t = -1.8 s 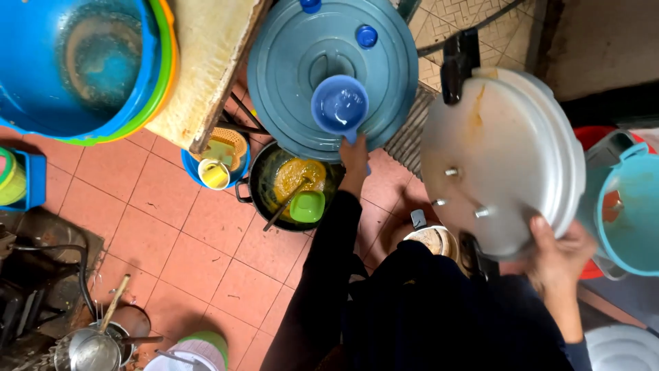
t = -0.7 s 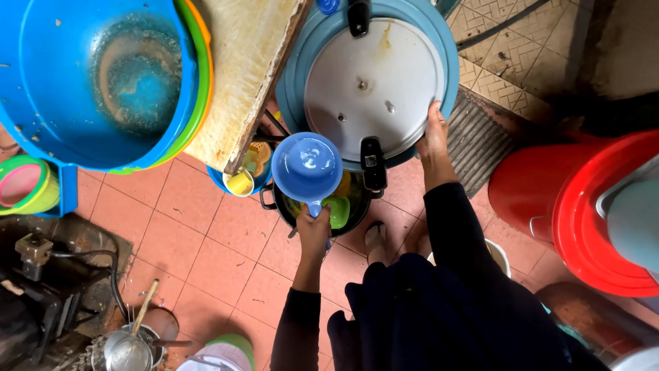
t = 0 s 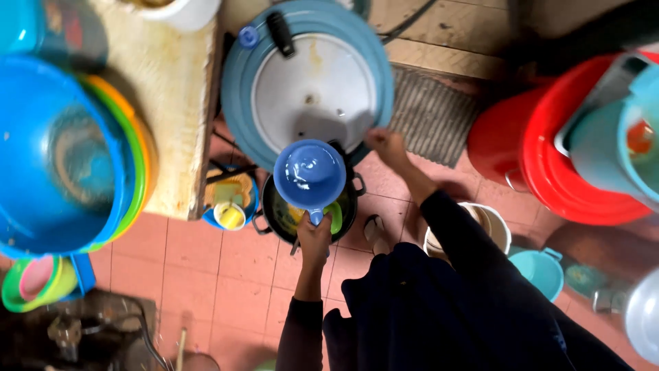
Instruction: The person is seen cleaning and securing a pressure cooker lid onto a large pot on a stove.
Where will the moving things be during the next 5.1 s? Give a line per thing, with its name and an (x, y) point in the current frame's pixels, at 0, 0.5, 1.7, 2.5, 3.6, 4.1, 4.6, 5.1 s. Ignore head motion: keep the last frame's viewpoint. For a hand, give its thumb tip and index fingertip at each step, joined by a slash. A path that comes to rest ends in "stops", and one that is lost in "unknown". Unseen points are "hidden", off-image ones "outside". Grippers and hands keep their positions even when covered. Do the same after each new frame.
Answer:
blue plastic water dipper: (310, 175) (475, 194) outside outside outside outside outside outside
left hand: (329, 212)/(327, 213) (480, 243)/(476, 238) outside outside outside outside outside outside
right hand: (368, 139)/(368, 135) (488, 240)/(475, 229) outside outside outside outside outside outside

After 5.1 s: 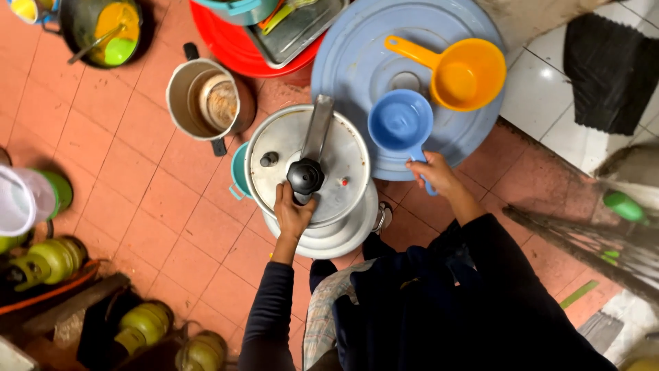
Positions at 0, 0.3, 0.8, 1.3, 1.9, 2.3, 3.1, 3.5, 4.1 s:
blue plastic water dipper: (401, 122) (400, 108) (400, 108) (400, 108) hidden hidden hidden hidden hidden
pressure cooker lid with crossbar and black knob: (308, 165) (300, 185) (243, 250) (136, 338) outside outside outside outside outside
small dark pressure valve weight: (269, 159) (251, 188) (183, 274) outside outside outside outside outside outside
left hand: (313, 196)/(295, 181) (304, 221)/(286, 203) (243, 294)/(225, 283) outside outside outside outside outside outside
right hand: (408, 165)/(409, 166) (404, 150)/(412, 150) (307, 254)/(289, 229) (199, 310)/(192, 302) (54, 368)/(44, 355) outside outside outside outside

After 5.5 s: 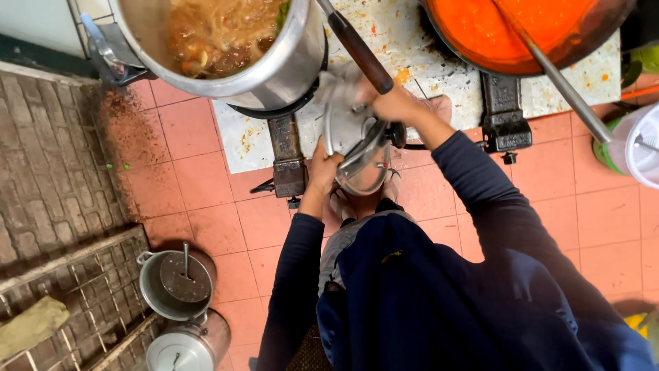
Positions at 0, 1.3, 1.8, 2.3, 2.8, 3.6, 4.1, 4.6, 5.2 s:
grey cleaning cloth: (340, 91) (374, 199) (373, 165) (383, 180) (417, 88) (387, 71) (404, 66) stops
small dark pressure valve weight: hidden (351, 107) (353, 106) (350, 112) (362, 119) (352, 119) hidden hidden hidden
left hand: (341, 158)/(334, 138) (340, 151)/(333, 142) (342, 154)/(334, 144) (334, 157)/(330, 151) (339, 159)/(333, 148) (336, 156)/(330, 145) (333, 159)/(329, 150) (331, 160)/(326, 153) (325, 164)/(320, 154)
right hand: (366, 96)/(364, 95) (377, 202)/(372, 198) (377, 163)/(377, 159) (395, 181)/(392, 179) (380, 98)/(373, 94) (386, 83)/(384, 63) (372, 114)/(370, 108) (415, 115)/(414, 111) (368, 93)/(369, 83)

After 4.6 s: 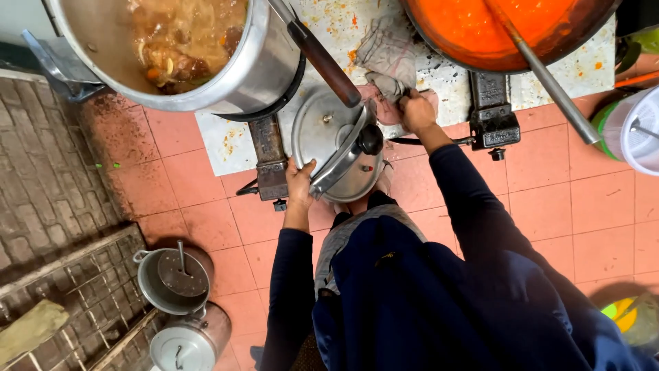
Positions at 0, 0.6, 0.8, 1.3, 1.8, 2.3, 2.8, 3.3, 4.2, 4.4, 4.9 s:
long ladle with dark wooden handle: (299, 31) (299, 31) (299, 31) (299, 31) outside outside (596, 99) (564, 75) (542, 88) stops
long all-metal spatula: (527, 54) (527, 54) (527, 54) (527, 54) (527, 54) (527, 54) (527, 54) (527, 54) (496, 10) outside (489, 39)
right hand: (403, 111)/(401, 107) (352, 89)/(353, 78) (355, 127)/(362, 107) (370, 112)/(385, 81) (329, 73)/(334, 32) (579, 238)/(626, 231) (534, 167)/(556, 155) (506, 139)/(531, 123) (531, 101)/(540, 62) (503, 86)/(523, 55) (496, 125)/(516, 97)

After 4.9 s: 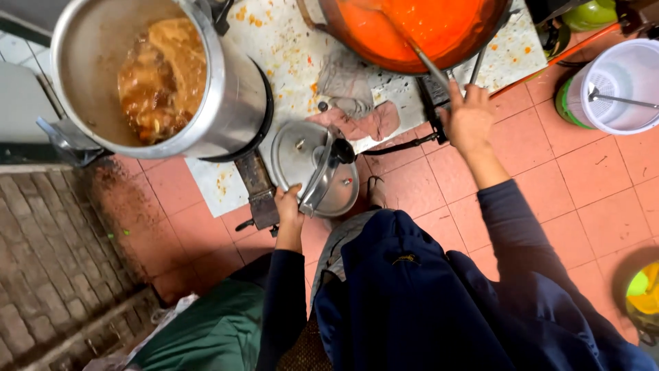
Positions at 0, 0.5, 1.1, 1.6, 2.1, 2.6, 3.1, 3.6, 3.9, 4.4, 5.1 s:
pressure cooker lid with crossbar and black knob: (315, 169) (319, 165) (317, 159) (315, 166) (318, 165) (321, 162) (313, 177) (312, 172) (313, 180) (309, 182) (307, 198)
long all-metal spatula: (414, 47) (440, 67) stops
left hand: (299, 185)/(294, 177) (304, 176)/(296, 171) (302, 169)/(298, 166) (298, 182)/(292, 177) (306, 185)/(301, 180) (311, 186)/(309, 180) (295, 195)/(291, 186) (306, 207)/(300, 194) (296, 219)/(293, 200) (303, 224)/(295, 205) (288, 230)/(284, 211)
right hand: (435, 114)/(444, 87) (337, 143)/(338, 135) (339, 140)/(349, 134) (338, 171)/(333, 141) (340, 152)/(345, 148) (344, 144)/(358, 145) (338, 183)/(333, 165) (344, 161)/(349, 157) (347, 193)/(339, 179) (343, 168)/(348, 163) (342, 213)/(328, 208)

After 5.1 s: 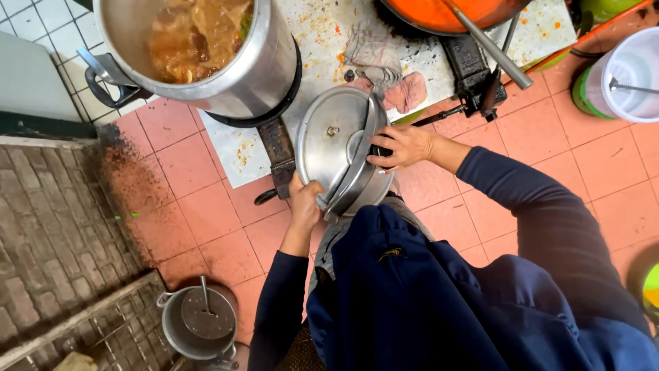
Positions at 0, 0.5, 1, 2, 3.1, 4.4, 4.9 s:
pressure cooker lid with crossbar and black knob: (344, 150) (347, 141) (338, 157) (335, 147) (338, 178) (381, 194) (380, 199)
left hand: (320, 188)/(316, 168) (336, 182)/(333, 164) (314, 182)/(313, 161) (323, 177)/(319, 156) (325, 203)/(316, 183) (366, 220)/(352, 202) (363, 223)/(349, 204)
right hand: (381, 165)/(369, 156) (375, 147)/(382, 133) (376, 171)/(368, 160) (371, 150)/(372, 127) (382, 157)/(382, 144) (420, 170)/(421, 148) (428, 194)/(402, 167)

